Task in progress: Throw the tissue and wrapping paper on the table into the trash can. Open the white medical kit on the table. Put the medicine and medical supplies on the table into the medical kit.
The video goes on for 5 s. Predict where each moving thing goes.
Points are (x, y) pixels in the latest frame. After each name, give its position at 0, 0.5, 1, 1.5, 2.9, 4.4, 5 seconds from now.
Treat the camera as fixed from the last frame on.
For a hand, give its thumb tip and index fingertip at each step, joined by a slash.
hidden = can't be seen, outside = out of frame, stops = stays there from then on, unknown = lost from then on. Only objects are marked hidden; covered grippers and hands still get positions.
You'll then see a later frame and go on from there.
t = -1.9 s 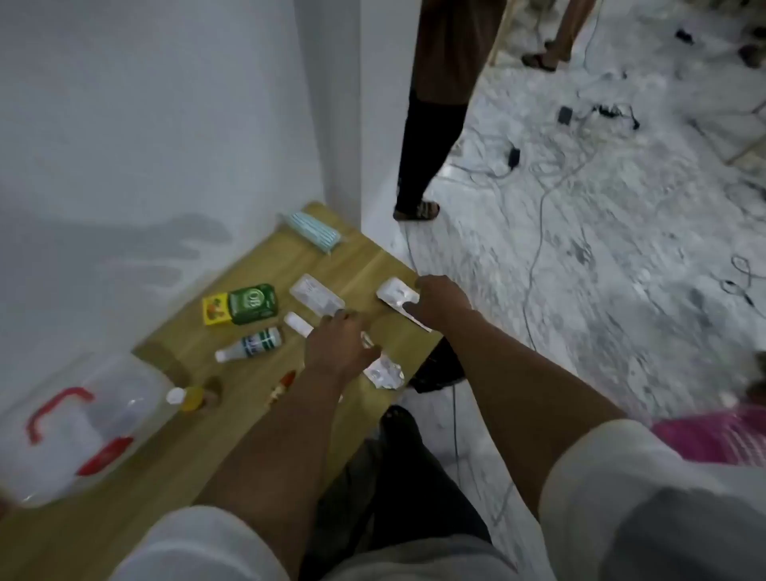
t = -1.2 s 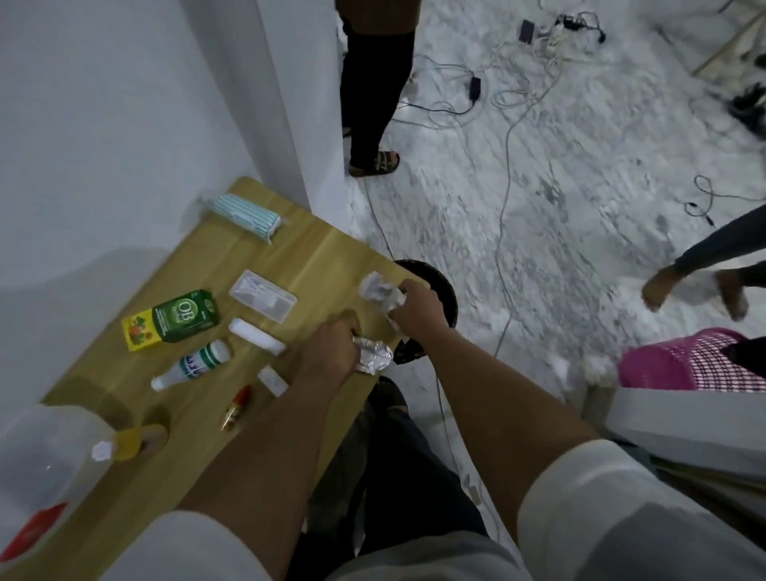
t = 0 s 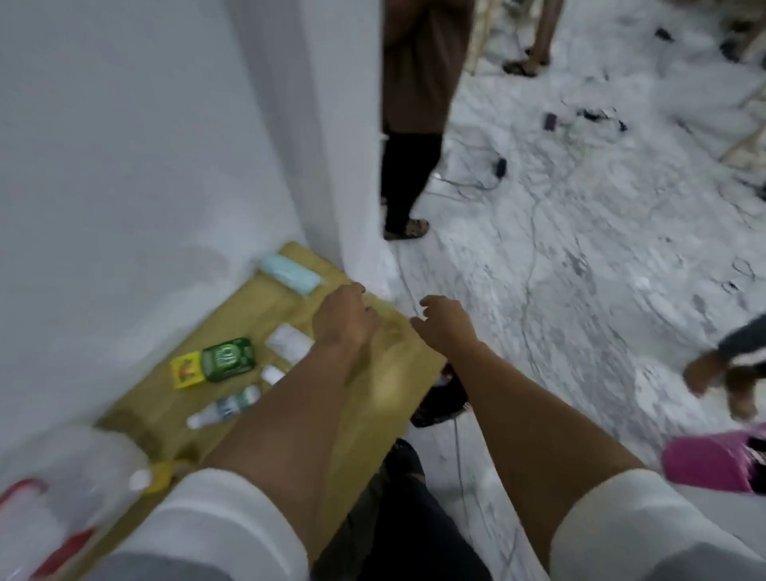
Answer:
white medical kit with red handle: (62, 503) (62, 503) outside outside (99, 571) outside outside
green and yellow medicine box: (213, 362) (213, 362) (213, 362) (213, 362) (206, 365) (115, 542) (115, 542)
left hand: (369, 307)/(363, 292) outside outside outside outside outside outside
right hand: (411, 320)/(422, 304) (16, 531)/(7, 481) outside outside (222, 390)/(216, 365) outside/(80, 571) (292, 375)/(299, 363)

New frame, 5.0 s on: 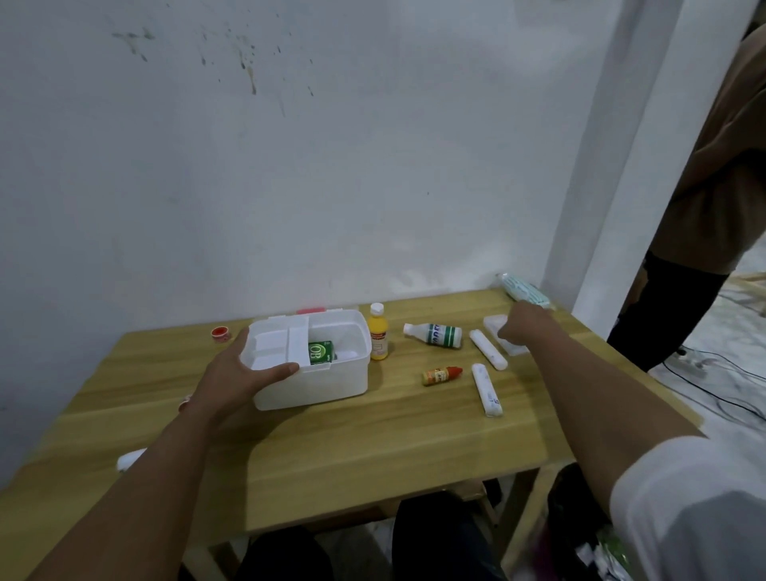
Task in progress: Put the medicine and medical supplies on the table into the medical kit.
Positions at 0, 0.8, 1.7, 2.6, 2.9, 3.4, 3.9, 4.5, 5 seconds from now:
small clear plastic case: (505, 333) (345, 301) (318, 343) (325, 343) stops
pack of blue face masks: (524, 291) (524, 291) (524, 291) (513, 286) (519, 287) (490, 277) (362, 314) hidden hidden
right hand: (504, 333)/(513, 331) (372, 314)/(371, 281) (318, 357)/(323, 332) (520, 304)/(526, 297) (527, 308)/(534, 296) (504, 287)/(510, 281) (382, 307)/(365, 295) (329, 361)/(323, 359) (370, 308)/(370, 291)

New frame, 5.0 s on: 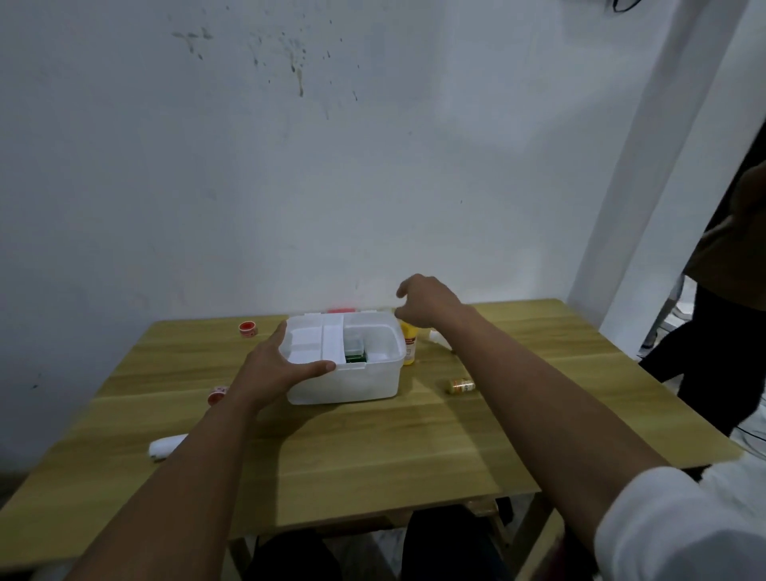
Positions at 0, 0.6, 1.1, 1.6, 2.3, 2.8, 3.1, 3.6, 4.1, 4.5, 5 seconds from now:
yellow bottle with white cap: (408, 341) (389, 283) (378, 334) stops
white bottle with green label: (439, 339) (439, 339) (442, 338) (444, 338) (382, 328) (389, 339) stops
small orange bottle with red cap: (462, 386) (462, 386) (462, 386) (462, 386) (462, 386) (462, 386) (462, 386) (413, 296) (370, 351) stops
right hand: (400, 312)/(400, 296) (393, 258)/(392, 244) (369, 319)/(372, 301) (438, 340)/(449, 345) (374, 315)/(378, 304) (382, 338)/(380, 310) (462, 371)/(449, 361) (413, 307)/(417, 288) (373, 339)/(367, 336) (365, 351)/(360, 344) (488, 381)/(500, 329)

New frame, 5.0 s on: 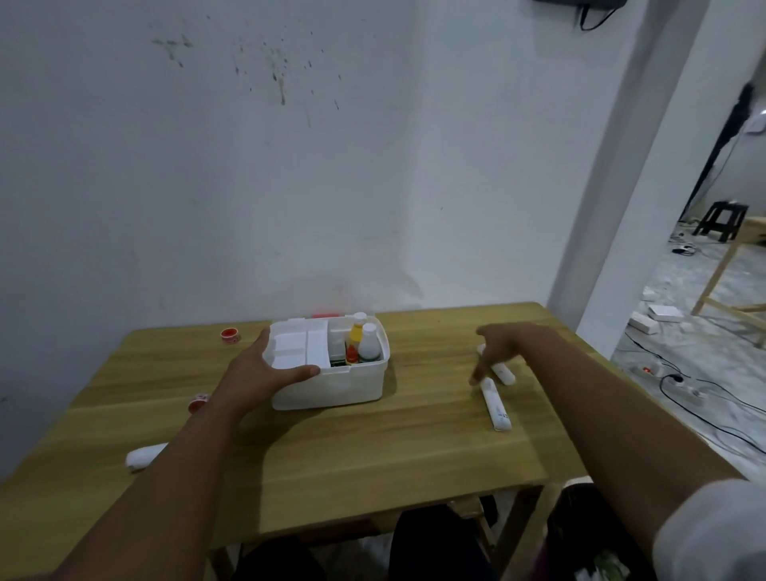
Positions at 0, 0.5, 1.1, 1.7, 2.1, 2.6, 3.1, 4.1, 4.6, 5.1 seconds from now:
white gauze roll: (499, 367) (499, 367) (485, 369) (394, 299) (378, 331) (382, 343) (378, 344) stops
white gauze roll: (494, 404) (494, 389) (484, 382) (382, 306) (367, 332) (369, 344) (366, 347) (361, 352) stops
red medical tape roll: (197, 405) (197, 405) (197, 405) (197, 405) (197, 405) (197, 405) (203, 387) (211, 360) hidden hidden
left hand: (317, 370)/(285, 328) (317, 369)/(287, 328) (317, 368)/(287, 327) (318, 370)/(288, 328) (317, 370)/(284, 328) (317, 369)/(286, 328) (306, 355)/(267, 319) (218, 355)/(207, 352) (245, 340)/(218, 314) (244, 340)/(236, 339)
right hand: (469, 383)/(481, 332) (468, 379)/(496, 369) (458, 379)/(483, 362) (373, 295)/(391, 258) (359, 342)/(368, 307) (354, 354)/(368, 321) (351, 337)/(363, 310) (349, 366)/(365, 313) stops

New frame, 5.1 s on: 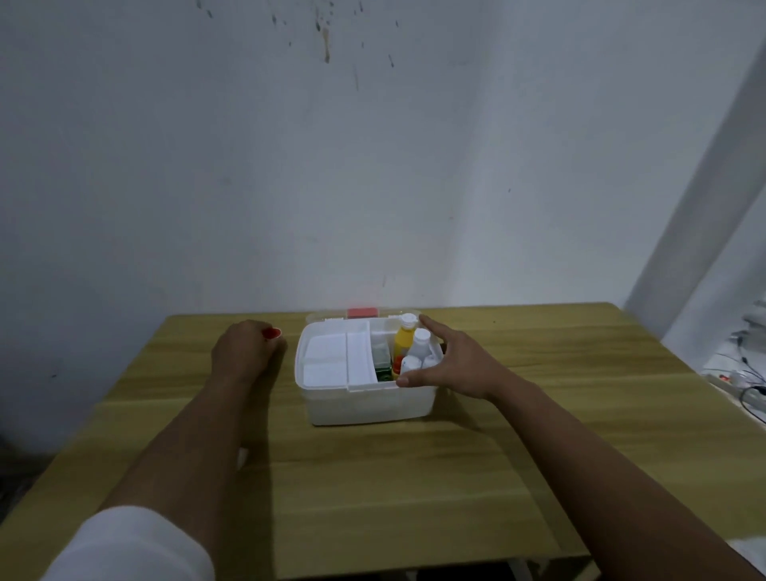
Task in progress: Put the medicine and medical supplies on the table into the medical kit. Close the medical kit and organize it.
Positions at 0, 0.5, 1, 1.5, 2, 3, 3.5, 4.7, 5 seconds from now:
white medical kit with red handle: (369, 370) (374, 377) (372, 375) (374, 379) (373, 377) (370, 371) (375, 371) (383, 382) (390, 379)
white gauze roll: (242, 456) (242, 456) (222, 461) (201, 465) (324, 328) (365, 359) stops
red medical tape roll: (272, 334) (335, 343) (335, 368) stops
left hand: (280, 336)/(271, 333) (353, 349)/(342, 337) (339, 367)/(323, 337) (191, 489)/(196, 452) (335, 336)/(314, 321) (320, 300)/(317, 324) (345, 285)/(323, 294) (345, 366)/(326, 346) (383, 401)/(331, 339)
right hand: (398, 382)/(418, 314) (399, 390)/(418, 322) (404, 385)/(416, 324) (401, 392)/(413, 326) (400, 392)/(417, 323) (418, 287)/(425, 309) (421, 296)/(420, 305) (405, 367)/(429, 323) (401, 412)/(436, 328)

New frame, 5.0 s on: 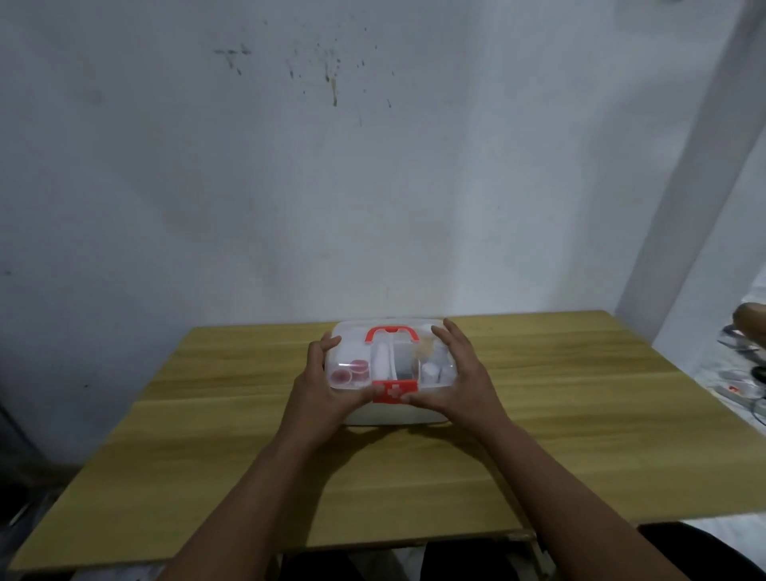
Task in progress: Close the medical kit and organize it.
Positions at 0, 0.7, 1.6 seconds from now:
white medical kit with red handle: (391, 371) (394, 329) (395, 312)
left hand: (385, 389)/(340, 338) (389, 347)/(350, 299) (387, 332)/(353, 277)
right hand: (401, 398)/(433, 328) (402, 347)/(423, 294) (405, 332)/(423, 282)

